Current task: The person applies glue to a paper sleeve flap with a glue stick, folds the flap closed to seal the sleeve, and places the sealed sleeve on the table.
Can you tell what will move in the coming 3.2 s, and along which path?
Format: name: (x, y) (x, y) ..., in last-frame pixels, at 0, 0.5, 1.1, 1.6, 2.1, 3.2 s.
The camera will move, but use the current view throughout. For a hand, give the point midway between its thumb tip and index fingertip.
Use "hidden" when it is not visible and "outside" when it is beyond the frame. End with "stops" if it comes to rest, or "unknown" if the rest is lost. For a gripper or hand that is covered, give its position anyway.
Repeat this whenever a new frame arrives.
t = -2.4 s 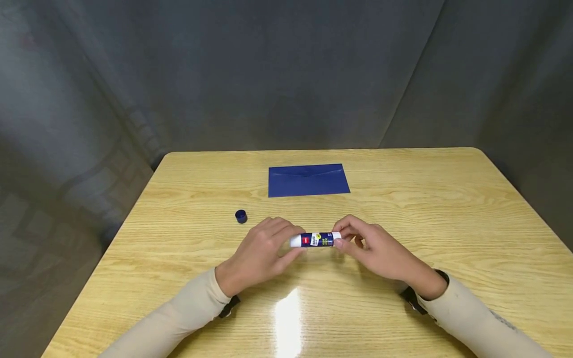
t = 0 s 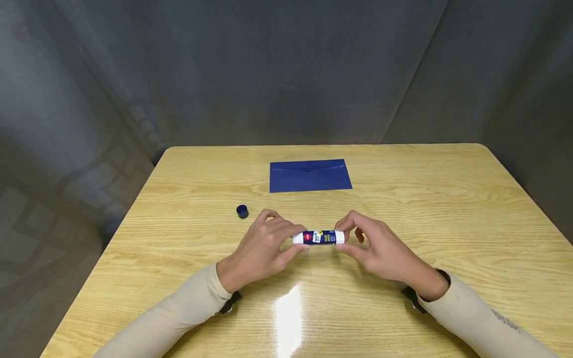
left hand: (311, 242) (311, 242) (311, 240) (312, 243) (312, 241) (261, 216)

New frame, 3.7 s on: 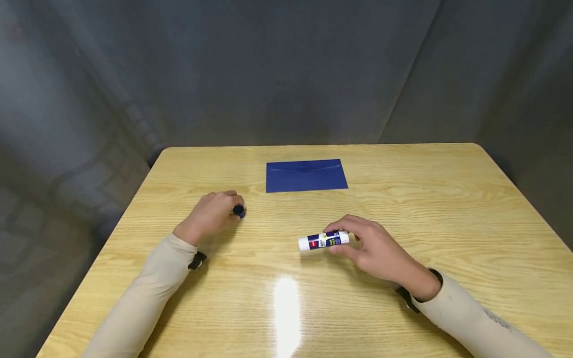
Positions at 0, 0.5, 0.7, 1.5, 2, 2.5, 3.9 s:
blue and white glue stick: (323, 240) (324, 238) (324, 237) (323, 239) (323, 241) (322, 246) (358, 178)
dark blue glue stick cap: (239, 211) (266, 221) (282, 232) (292, 239) (296, 242) (298, 246) (345, 172)
left hand: (242, 216) (274, 226) (290, 237) (303, 245) (304, 248) (307, 252) (299, 262)
right hand: (330, 243) (330, 241) (330, 240) (330, 242) (329, 246) (327, 250) (364, 181)

